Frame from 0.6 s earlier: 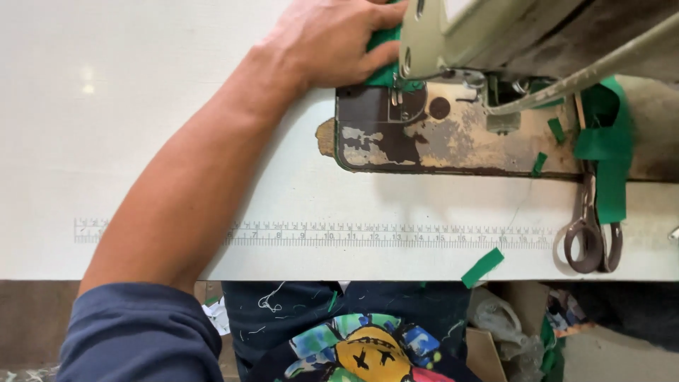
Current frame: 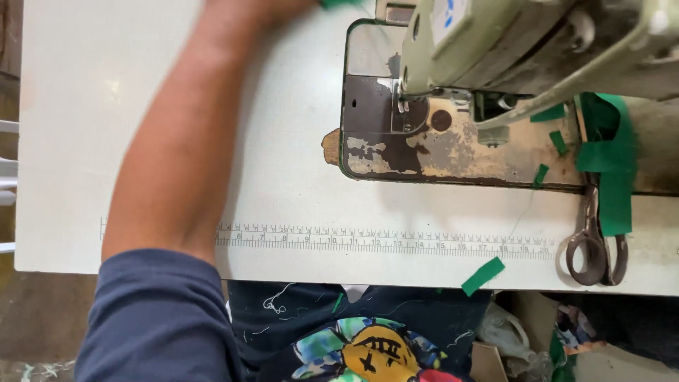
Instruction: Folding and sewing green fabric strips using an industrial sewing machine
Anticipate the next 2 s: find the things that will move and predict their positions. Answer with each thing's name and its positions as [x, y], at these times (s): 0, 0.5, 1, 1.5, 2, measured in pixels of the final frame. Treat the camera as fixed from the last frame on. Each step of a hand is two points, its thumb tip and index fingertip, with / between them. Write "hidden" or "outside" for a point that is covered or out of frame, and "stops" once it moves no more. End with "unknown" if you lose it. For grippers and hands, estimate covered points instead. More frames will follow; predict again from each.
long sewn green fabric strip: [337, 3] [199, 157] [216, 255] [244, 253] [246, 251]
large metal tailor scissors: [592, 212] [519, 245] [460, 271] [410, 293] [426, 296]
left hand: [386, 35]/outside [289, 202]/[246, 127] [350, 303]/[304, 212] [365, 319]/[324, 223] [363, 311]/[323, 219]

